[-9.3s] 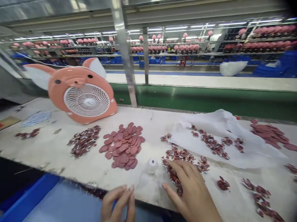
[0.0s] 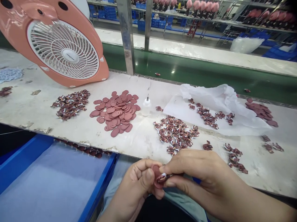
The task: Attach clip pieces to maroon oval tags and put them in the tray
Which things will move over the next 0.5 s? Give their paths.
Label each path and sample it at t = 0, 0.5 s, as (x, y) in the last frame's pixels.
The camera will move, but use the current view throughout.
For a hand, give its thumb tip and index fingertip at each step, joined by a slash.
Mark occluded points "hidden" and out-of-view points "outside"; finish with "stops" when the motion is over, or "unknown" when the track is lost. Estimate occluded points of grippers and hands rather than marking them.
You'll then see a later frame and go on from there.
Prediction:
right hand: (169, 179)/(171, 192) (166, 176)/(161, 185)

